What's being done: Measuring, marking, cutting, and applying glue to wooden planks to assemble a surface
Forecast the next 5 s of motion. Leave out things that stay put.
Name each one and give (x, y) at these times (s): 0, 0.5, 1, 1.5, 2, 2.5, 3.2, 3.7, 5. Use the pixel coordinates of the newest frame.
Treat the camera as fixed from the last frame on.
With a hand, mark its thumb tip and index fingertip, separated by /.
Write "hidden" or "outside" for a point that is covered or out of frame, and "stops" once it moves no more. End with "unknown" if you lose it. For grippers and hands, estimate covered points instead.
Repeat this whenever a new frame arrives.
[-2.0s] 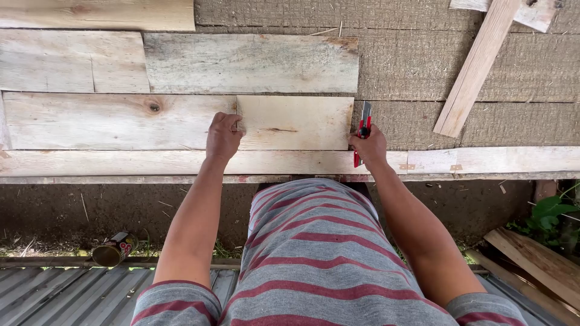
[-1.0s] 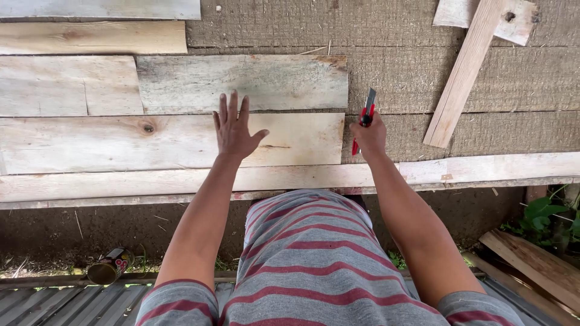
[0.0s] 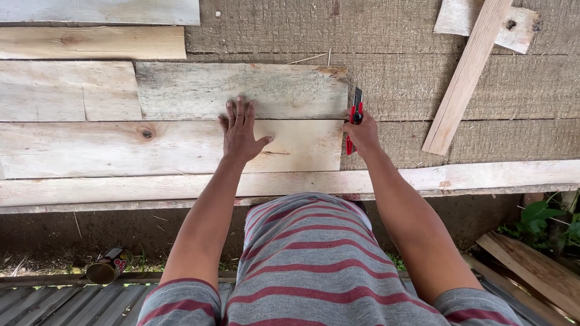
red utility knife: (354, 118) (352, 119) (352, 121) (352, 120) (351, 119) (351, 118) (356, 119) (436, 130) (421, 121)
narrow pinkish veneer strip: (469, 72) (469, 72) (469, 72) (469, 72) (469, 72) (469, 72) (469, 72) (469, 72) (407, 60)
left hand: (272, 140)/(252, 102) (271, 139)/(252, 102) (261, 139)/(250, 104) (252, 139)/(243, 107) (254, 138)/(242, 96) (250, 137)/(240, 91) (254, 137)/(243, 91) (317, 133)/(309, 103) (370, 140)/(357, 126)
right hand: (343, 128)/(347, 114) (340, 124)/(348, 118) (340, 124)/(350, 118) (339, 124)/(350, 119) (338, 125)/(350, 120) (338, 125)/(350, 120) (343, 123)/(353, 119) (413, 126)/(452, 124) (399, 131)/(423, 122)

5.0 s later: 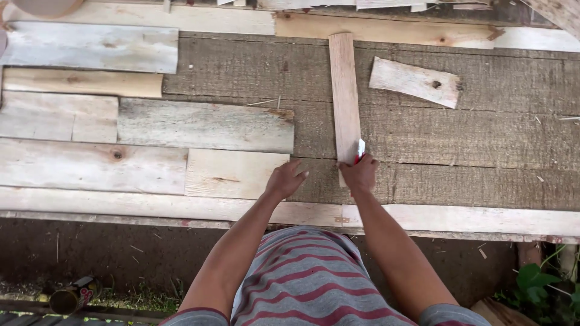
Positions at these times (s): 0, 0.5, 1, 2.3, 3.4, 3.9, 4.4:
red utility knife: (359, 158) (308, 166) (203, 180) (160, 98) (186, 106) (259, 167) (263, 181)
narrow pinkish veneer strip: (345, 107) (305, 87) (209, 122) (194, 110) stops
narrow yellowish veneer strip: (80, 82) (80, 82) (80, 82) (80, 82) (100, 65) (252, 64) (314, 93)
left hand: (307, 171)/(300, 159) (258, 169)/(257, 156) (161, 163)/(159, 151) (84, 109)/(72, 84) (105, 109)/(77, 79) (187, 141)/(186, 106) (188, 147)/(190, 113)
right hand: (339, 167)/(363, 160) (293, 155)/(302, 152) (185, 175)/(198, 169) (150, 94)/(157, 93) (177, 93)/(184, 94) (268, 150)/(270, 155) (271, 167)/(272, 169)

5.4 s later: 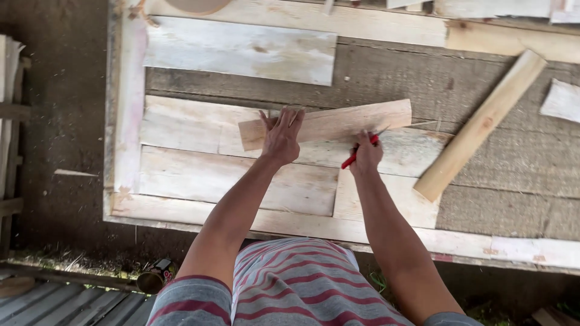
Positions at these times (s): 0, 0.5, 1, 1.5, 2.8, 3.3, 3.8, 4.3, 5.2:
red utility knife: (363, 148) (338, 125) (310, 110) (311, 111) (321, 115) (319, 113) (321, 113) (322, 112) (228, 46)
narrow pinkish veneer strip: (326, 124) (247, 96) (231, 91) stops
left hand: (289, 139)/(303, 111) (211, 109)/(222, 76) (196, 102)/(204, 69) (206, 95)/(201, 67) stops
right hand: (361, 130)/(366, 133) (330, 108)/(352, 107) (297, 104)/(308, 106) (297, 104)/(313, 101) (315, 103)/(322, 101) (313, 102)/(319, 101) (314, 104)/(319, 103) (316, 102)/(322, 102) (235, 52)/(219, 23)

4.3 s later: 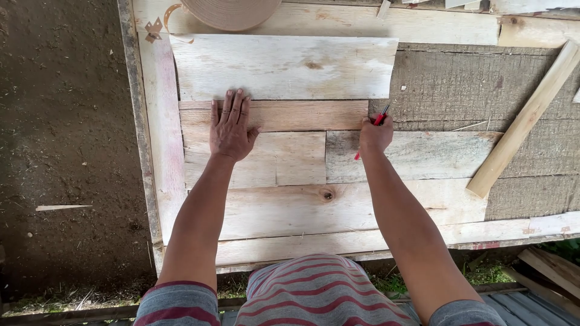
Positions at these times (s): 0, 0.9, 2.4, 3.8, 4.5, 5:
red utility knife: (374, 128) (281, 74) (280, 67) (373, 90) (379, 97) (383, 96)
left hand: (262, 127)/(247, 97) (256, 128)/(245, 94) (262, 127)/(251, 94) (275, 97)/(261, 75) (287, 97)/(268, 67) (282, 93)/(264, 66)
right hand: (366, 118)/(373, 117) (288, 79)/(269, 48) (280, 72)/(273, 44) (368, 90)/(384, 71) (369, 100)/(385, 87) (367, 100)/(385, 87)

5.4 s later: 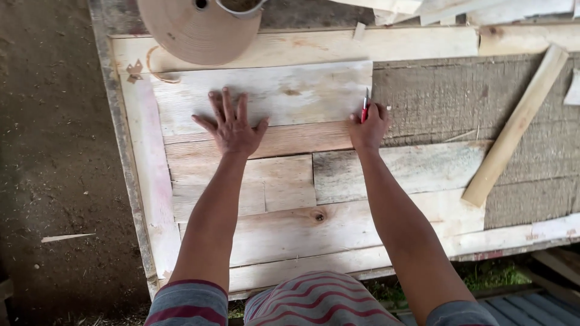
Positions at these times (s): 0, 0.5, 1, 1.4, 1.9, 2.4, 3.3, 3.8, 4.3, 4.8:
red utility knife: (364, 112) (366, 116) (365, 116) (376, 124) (342, 186) (335, 185) (332, 187) (322, 205) (315, 202) (316, 208)
left hand: (265, 120)/(244, 94) (272, 123)/(245, 93) (273, 122)/(246, 93) (271, 121)/(246, 93) (305, 189)/(300, 153) (304, 201)/(307, 166) (305, 199)/(310, 168) (305, 195)/(310, 167) stops
right hand: (352, 118)/(367, 103) (350, 121)/(368, 101) (350, 121)/(368, 101) (362, 124)/(377, 106) (332, 186)/(341, 168) (328, 187)/(335, 164) (324, 188)/(332, 179) (314, 212)/(325, 207) (311, 209)/(317, 200) (313, 217)/(317, 205)

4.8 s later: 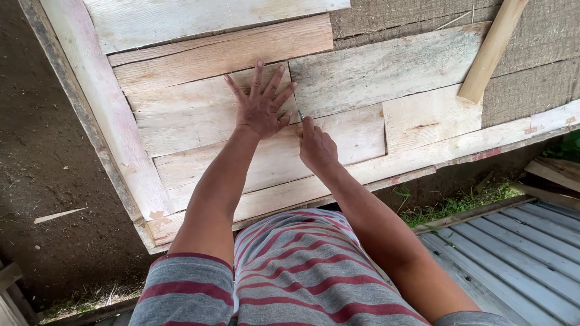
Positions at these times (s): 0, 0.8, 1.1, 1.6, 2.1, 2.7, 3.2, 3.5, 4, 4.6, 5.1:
red utility knife: (304, 129) (307, 138) (311, 134) (325, 118) (343, 110) (307, 119) (306, 127) (307, 125) (305, 123) (303, 126) (306, 135)
right hand: (303, 139)/(305, 126) (304, 150)/(308, 138) (308, 143)/(314, 135) (321, 126)/(328, 115) (340, 119)/(346, 106) (303, 127)/(307, 121) (304, 135)/(307, 129) (302, 133)/(307, 126) (300, 130)/(305, 122) (300, 133)/(304, 125) (304, 145)/(307, 136)

